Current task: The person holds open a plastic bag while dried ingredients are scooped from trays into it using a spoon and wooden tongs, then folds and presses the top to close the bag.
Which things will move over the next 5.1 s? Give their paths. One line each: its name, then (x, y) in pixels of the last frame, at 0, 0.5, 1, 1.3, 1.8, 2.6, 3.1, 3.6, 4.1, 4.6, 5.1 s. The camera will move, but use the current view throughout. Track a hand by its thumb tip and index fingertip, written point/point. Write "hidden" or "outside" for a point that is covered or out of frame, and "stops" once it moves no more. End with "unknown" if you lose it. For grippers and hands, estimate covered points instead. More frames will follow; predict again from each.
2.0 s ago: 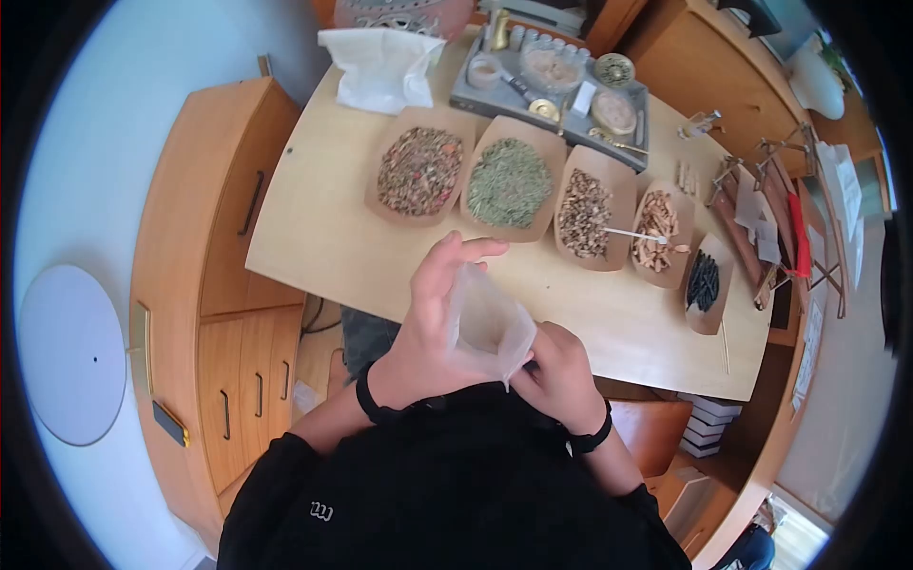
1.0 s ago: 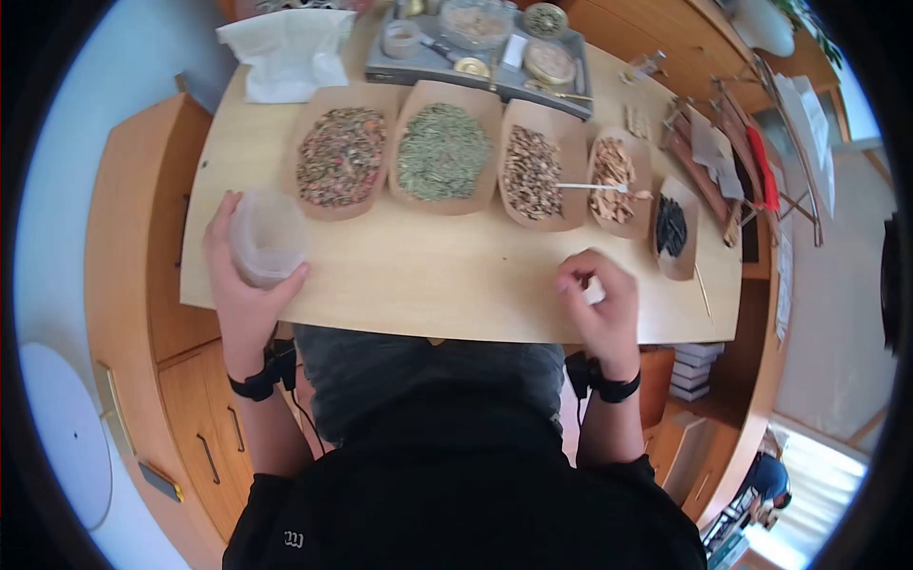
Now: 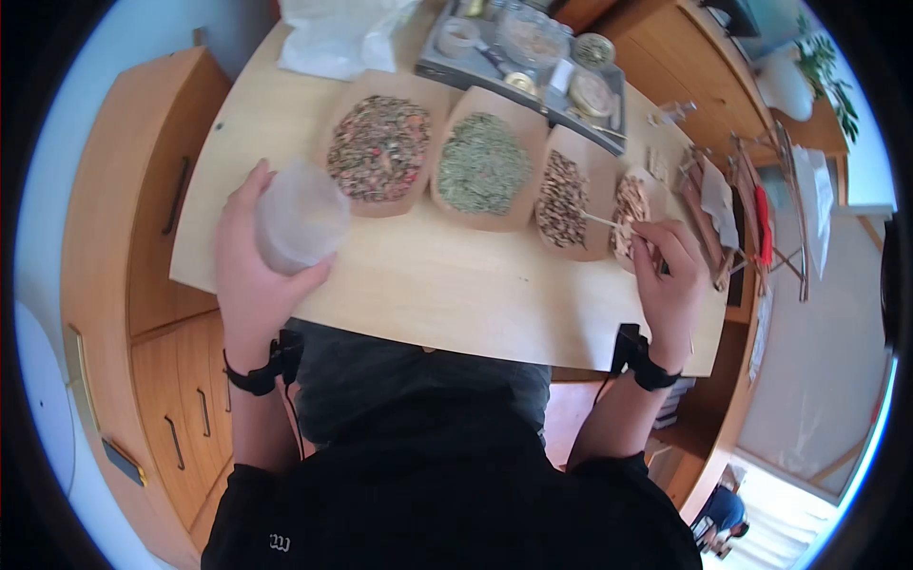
translucent white bag: (302, 217) (286, 219) (281, 217) (278, 212) (279, 213) (281, 214) (281, 213) (283, 214) (283, 214) (271, 217) (280, 218)
small white long-handled spoon: (602, 221) (620, 198) (456, 131) (446, 146) (430, 152) (444, 149) (419, 159) (360, 197) (415, 164) (410, 169) (439, 160)
left hand: (313, 250)/(265, 163) (303, 259)/(247, 171) (288, 267)/(261, 167) (298, 255)/(251, 161) (298, 253)/(248, 159) (296, 254)/(250, 159) (295, 254)/(251, 158) (294, 255)/(253, 163) (297, 254)/(254, 158) (289, 260)/(239, 163) (293, 262)/(248, 164)
right hand: (638, 238)/(640, 227) (664, 224)/(663, 211) (507, 130)/(504, 119) (477, 149)/(470, 136) (471, 155)/(462, 139) (497, 149)/(487, 134) (452, 160)/(443, 148) (421, 190)/(408, 169) (444, 166)/(437, 151) (446, 170)/(436, 152) (485, 160)/(478, 144)

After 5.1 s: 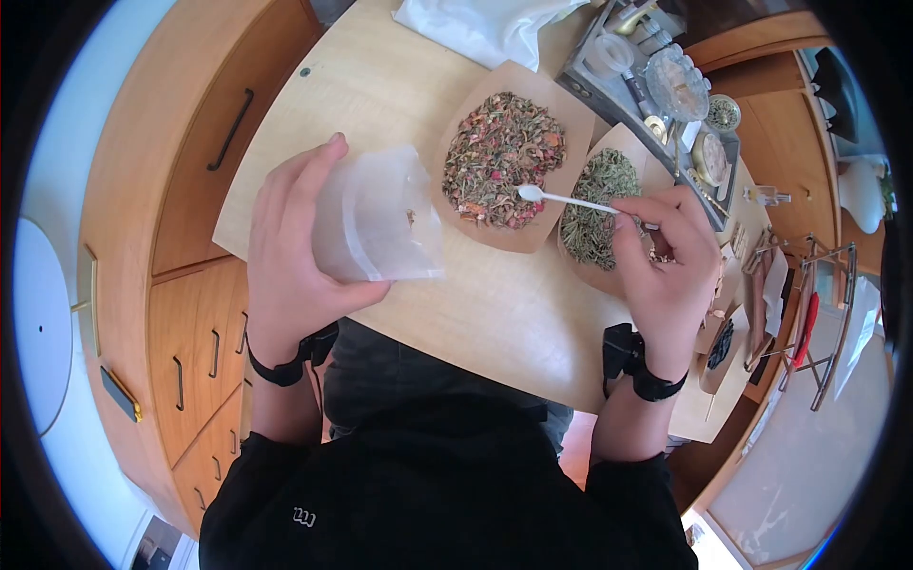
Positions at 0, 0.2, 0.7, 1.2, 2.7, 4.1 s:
translucent white bag: (375, 215) (380, 212) (377, 210) (383, 223) (385, 218) (397, 232)
small white long-handled spoon: (573, 201) (548, 201) (526, 202) (543, 206) (547, 195) (530, 216)
left hand: (375, 265)/(348, 140) (377, 262)/(355, 137) (381, 257)/(350, 130) (385, 268)/(367, 136) (385, 262)/(364, 135) (397, 280)/(358, 160)
right hand: (624, 221)/(623, 203) (596, 220)/(592, 202) (567, 218)/(560, 200) (584, 220)/(577, 202) (589, 212)/(586, 194) (584, 227)/(579, 208)

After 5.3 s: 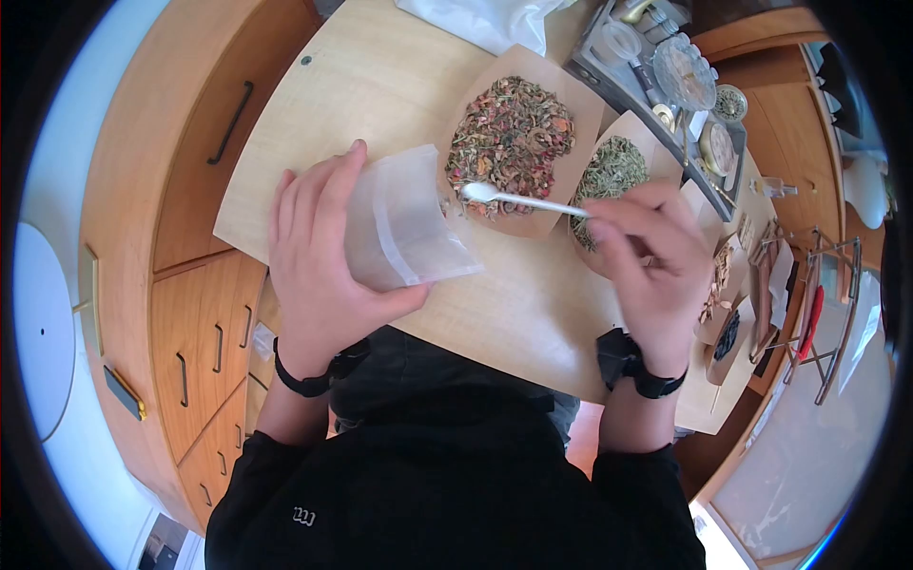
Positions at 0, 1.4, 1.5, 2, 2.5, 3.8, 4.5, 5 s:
small white long-handled spoon: (531, 202) (582, 141) (569, 146) (552, 176) (510, 223) (517, 202) (526, 191) (563, 177)
left hand: (414, 266)/(371, 145) (407, 260)/(356, 139) (399, 262)/(354, 138) unknown
right hand: (592, 228)/(590, 204) (623, 180)/(621, 161) (610, 184)/(609, 165) (593, 200)/(586, 182) (565, 233)/(558, 212) (564, 227)/(559, 205) (572, 219)/(570, 203) (607, 204)/(605, 195)

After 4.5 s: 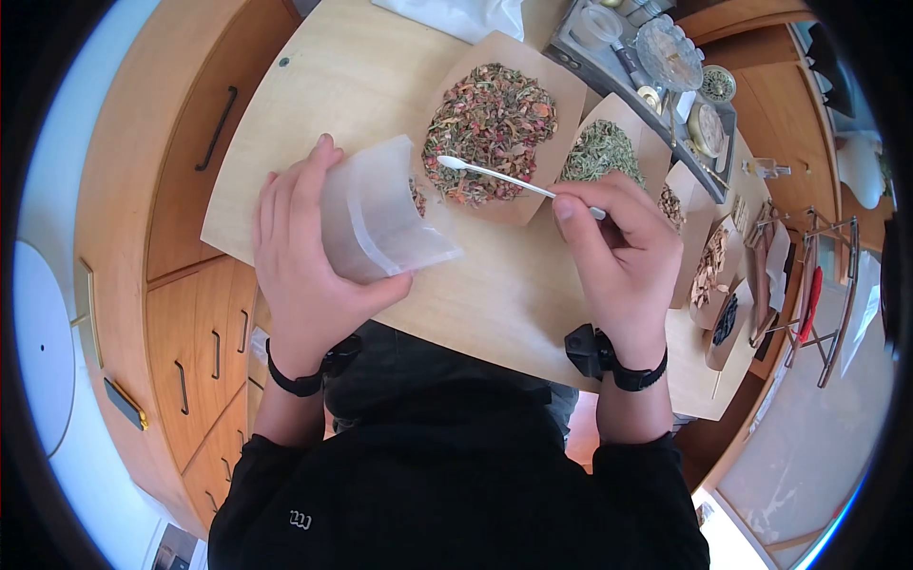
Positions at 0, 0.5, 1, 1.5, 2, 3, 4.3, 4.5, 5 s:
small white long-handled spoon: (506, 178) (546, 163) (557, 154) (549, 162) (542, 160) (531, 171) (529, 172) (526, 171) (509, 181)
right hand: (555, 204)/(553, 188) (592, 188)/(590, 179) (604, 184)/(601, 172) (587, 183)/(580, 164) (588, 176)/(578, 165) (571, 188)/(563, 172) (573, 191)/(563, 179) (575, 191)/(567, 179) (570, 204)/(561, 182)

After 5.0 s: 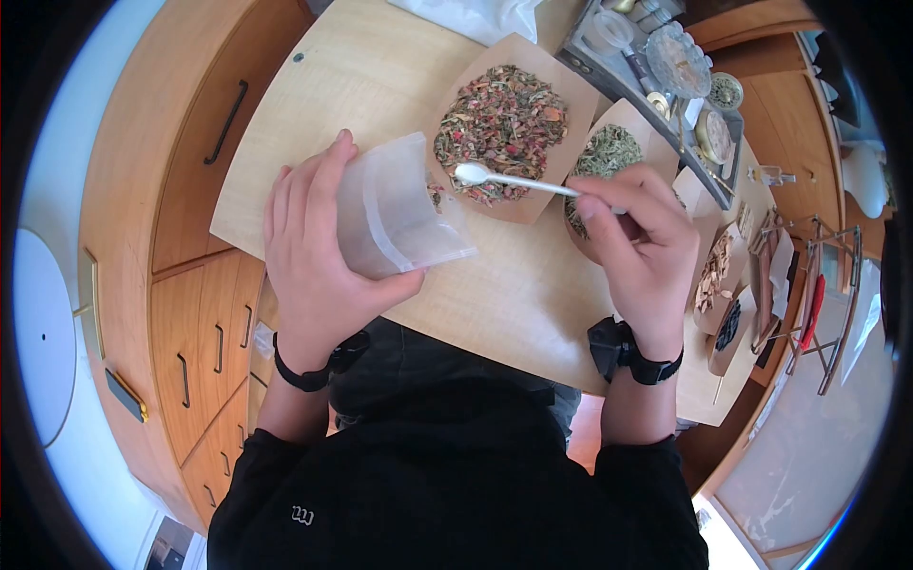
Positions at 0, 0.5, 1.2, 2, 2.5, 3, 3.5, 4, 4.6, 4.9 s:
small white long-handled spoon: (522, 182) (555, 162) (558, 169) (574, 183) (550, 185) (545, 181) (500, 189) (525, 188) (514, 202) (508, 180)
right hand: (581, 206)/(572, 184) (597, 181)/(592, 168) (605, 185)/(600, 168) (630, 204)/(625, 188) (593, 197)/(586, 184) (592, 191)/(583, 179) (553, 214)/(547, 193) (577, 205)/(573, 188) (570, 219)/(564, 201) (567, 206)/(563, 187)

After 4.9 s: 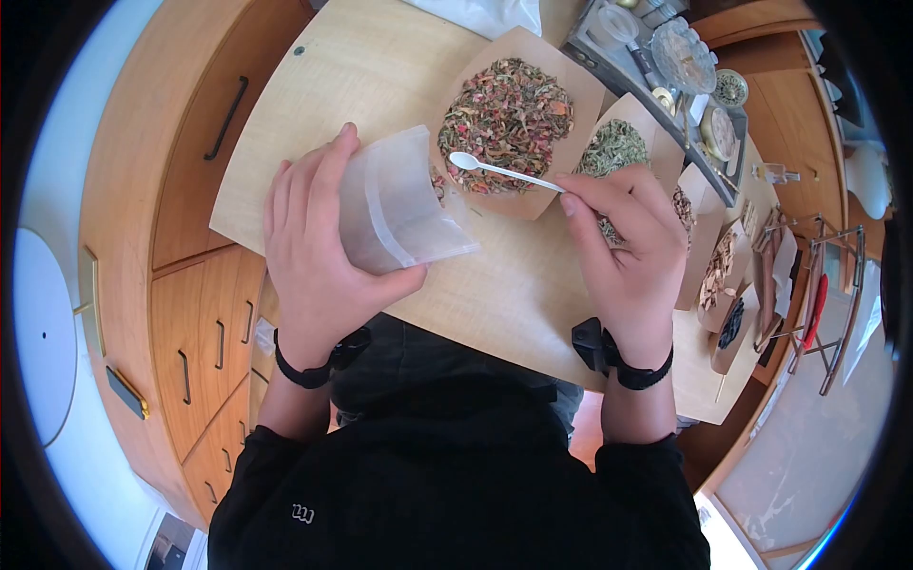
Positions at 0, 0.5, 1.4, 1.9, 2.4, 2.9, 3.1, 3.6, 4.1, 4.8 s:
translucent white bag: (399, 202) (400, 202) (400, 202) (377, 199) (299, 227) (349, 172) (362, 159) (389, 169) (374, 170) (377, 176)
small white long-handled spoon: (512, 174) (522, 178) (535, 163) (572, 164) (575, 173) (611, 157) (628, 145) (578, 152) (562, 144) (484, 169)
left hand: (394, 248)/(354, 128) (394, 248)/(354, 128) (406, 250)/(363, 128) (384, 253)/(327, 124) (392, 281)/(233, 115) (351, 234)/(332, 82) (350, 224)/(346, 74) (397, 256)/(367, 82) (239, 268)/(228, 258) (403, 233)/(328, 92)
right hand: (572, 201)/(567, 182) (577, 207)/(573, 187) (579, 189)/(577, 181) (619, 186)/(619, 169) (616, 195)/(617, 178) (657, 188)/(657, 174) (675, 169)/(674, 158) (619, 171)/(615, 159) (605, 164)/(601, 153) (542, 198)/(544, 181)

